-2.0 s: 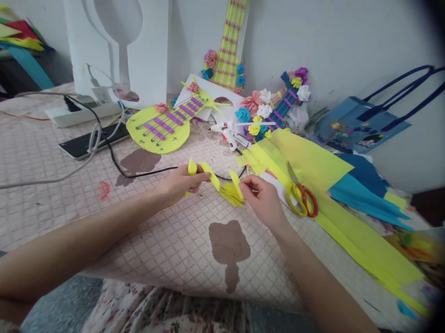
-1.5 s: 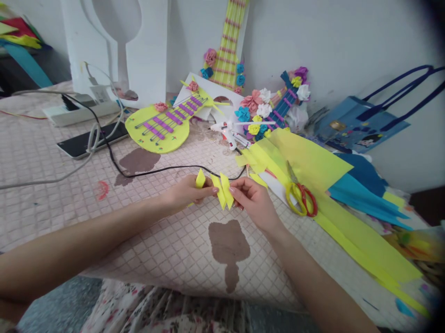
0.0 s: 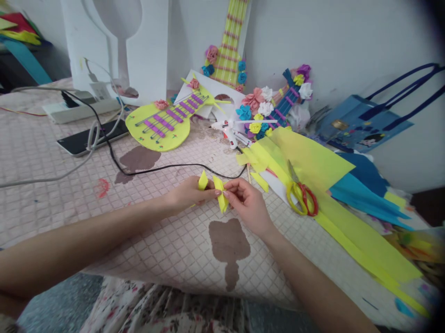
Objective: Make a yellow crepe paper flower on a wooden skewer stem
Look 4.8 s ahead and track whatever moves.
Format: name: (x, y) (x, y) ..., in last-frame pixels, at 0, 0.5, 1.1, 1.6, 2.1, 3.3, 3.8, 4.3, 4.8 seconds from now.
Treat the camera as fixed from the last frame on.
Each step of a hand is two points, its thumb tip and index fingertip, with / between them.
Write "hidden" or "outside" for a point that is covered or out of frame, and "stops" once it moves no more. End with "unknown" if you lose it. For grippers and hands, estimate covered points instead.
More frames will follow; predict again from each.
yellow crepe paper petal: (221, 195) (216, 185) (214, 182) (218, 187) (209, 191) hidden hidden hidden hidden
yellow crepe paper petal: hidden hidden hidden hidden hidden hidden hidden (241, 178) (221, 187)
left hand: (224, 192)/(215, 200) (221, 184)/(214, 190) (219, 179)/(213, 185) (225, 187)/(218, 190) unknown
right hand: (225, 192)/(225, 190) (224, 195)/(218, 181) (221, 198)/(215, 179) (223, 192)/(225, 185) (211, 197)/(218, 193) (254, 174)/(254, 178) (245, 189)/(242, 188) (246, 180)/(248, 183) (248, 177)/(249, 182)

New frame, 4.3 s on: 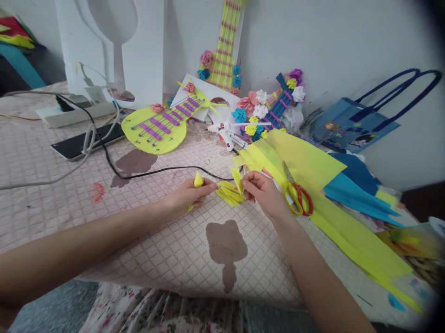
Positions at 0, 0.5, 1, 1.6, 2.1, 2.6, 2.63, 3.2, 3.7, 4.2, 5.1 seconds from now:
stack of yellow crepe paper petals: (197, 185) (196, 183) (193, 180) (192, 178) (191, 177) (191, 177) (191, 177) (197, 182) stops
yellow crepe paper petal: (237, 179) (218, 189) (214, 186) (213, 184) (212, 181) (212, 181) (212, 181) (218, 194) stops
left hand: (220, 187)/(216, 191) (220, 188)/(210, 192) (218, 184)/(207, 187) (215, 182)/(205, 186) (214, 180)/(204, 185) (213, 179)/(203, 184) (214, 179)/(203, 184) (220, 194)/(210, 196) (219, 194)/(208, 197) (219, 193)/(207, 197) (219, 193)/(213, 182)
right hand: (242, 182)/(244, 184) (244, 179)/(245, 184) (237, 188)/(237, 190) (239, 185)/(242, 181) (239, 188)/(240, 191) (233, 200)/(232, 201) (233, 198)/(233, 200) (223, 193)/(224, 199) (239, 182)/(240, 186) (237, 194)/(236, 196) (229, 189)/(229, 192)

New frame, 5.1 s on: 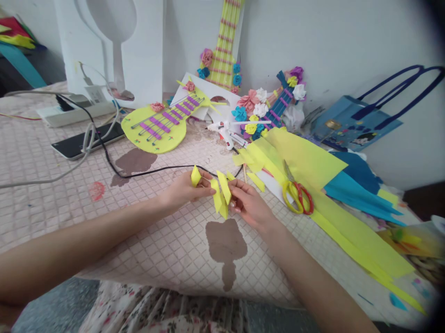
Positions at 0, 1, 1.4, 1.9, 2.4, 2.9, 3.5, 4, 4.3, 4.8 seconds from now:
stack of yellow crepe paper petals: (195, 178) (193, 179) (193, 179) (194, 180) (194, 180) (196, 180) (196, 180) (205, 195) (207, 202) (198, 187)
yellow crepe paper petal: (224, 187) (220, 196) (228, 185) (223, 192) (221, 192) (217, 194) (217, 194) (210, 197) hidden hidden
left hand: (219, 192)/(213, 181) (217, 190)/(210, 192) (217, 188)/(212, 188) (218, 192)/(216, 182) (217, 191)/(213, 188) (218, 193)/(214, 191) (219, 191)/(214, 191) (219, 182)/(226, 190) (215, 178)/(232, 183) (211, 177)/(219, 176)
right hand: (228, 187)/(229, 190) (223, 191)/(225, 193) (228, 187)/(232, 193) (224, 189)/(228, 195) (223, 190)/(227, 196) (222, 192)/(225, 199) (217, 194)/(222, 191) (209, 198)/(214, 199) (208, 198)/(213, 199) (235, 183)/(235, 184)

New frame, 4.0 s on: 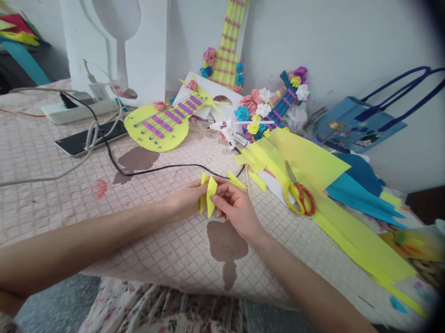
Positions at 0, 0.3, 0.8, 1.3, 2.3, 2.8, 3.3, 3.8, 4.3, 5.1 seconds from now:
stack of yellow crepe paper petals: (207, 194) (209, 201) (200, 186) (200, 191) (200, 196) (199, 194) (198, 197) (198, 198) (199, 198) (199, 192)
small bunch of spare yellow petals: (237, 181) (237, 181) (237, 181) (237, 180) (230, 193) (235, 178) (240, 188) (235, 190) (230, 199) hidden
left hand: (221, 182)/(228, 190) (217, 177)/(234, 183) (213, 176)/(221, 176) (216, 181)/(221, 186) (219, 189)/(221, 194) (218, 188)/(220, 194) (218, 192)/(219, 198) (218, 193)/(222, 198) (217, 190)/(222, 191) (216, 181)/(225, 184)
right hand: (211, 197)/(216, 199) (209, 197)/(215, 198) (237, 183)/(237, 184) (246, 192)/(241, 190) (233, 198)/(229, 192) (239, 183)/(238, 181) (239, 193)/(240, 193) (233, 193)/(232, 192) (230, 200)/(229, 201) (257, 174)/(253, 176)

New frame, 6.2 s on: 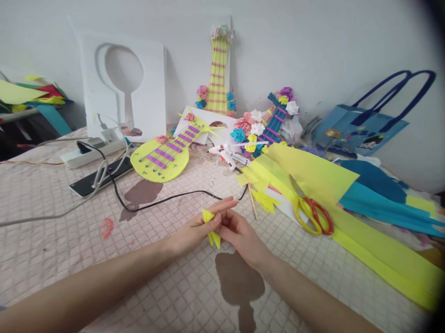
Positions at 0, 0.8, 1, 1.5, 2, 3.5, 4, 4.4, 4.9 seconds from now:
stack of yellow crepe paper petals: (211, 228) (211, 231) (212, 231) (216, 218) (219, 222) (219, 211) (219, 220) (222, 228) (213, 214)
left hand: (222, 217)/(235, 205) (220, 219)/(236, 206) (222, 221)/(236, 207) (217, 221)/(217, 218) (219, 222)/(218, 225) (224, 220)/(222, 215) (221, 214)/(224, 214) (224, 222)/(229, 219) (213, 217)/(213, 217)
right hand: (213, 225)/(213, 224) (211, 228)/(208, 224) (212, 226)/(213, 228) (232, 220)/(227, 224) (228, 225)/(224, 226) (226, 218)/(228, 221) (219, 253)/(223, 198) (219, 268)/(221, 200) (220, 231)/(223, 198)

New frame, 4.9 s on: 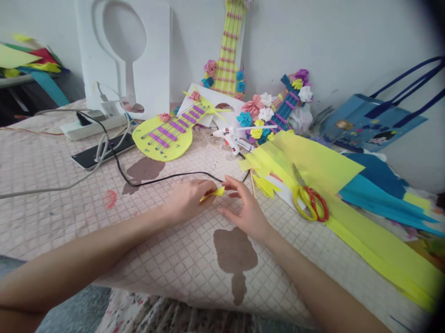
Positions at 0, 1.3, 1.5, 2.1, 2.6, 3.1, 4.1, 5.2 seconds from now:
stack of yellow crepe paper petals: (214, 193) (218, 204) stops
left hand: (214, 196)/(214, 196) (218, 204)/(220, 205) (218, 205)/(219, 206) (212, 203)/(215, 203) (204, 207)/(210, 195) (215, 204)/(215, 201) (214, 201)/(215, 206) (213, 201)/(214, 203)
right hand: (220, 209)/(226, 179) (228, 192)/(223, 187) (223, 204)/(222, 201) (224, 205)/(223, 207) (226, 206)/(223, 206) (226, 205)/(223, 207) (226, 206)/(224, 206) (305, 198)/(313, 196)

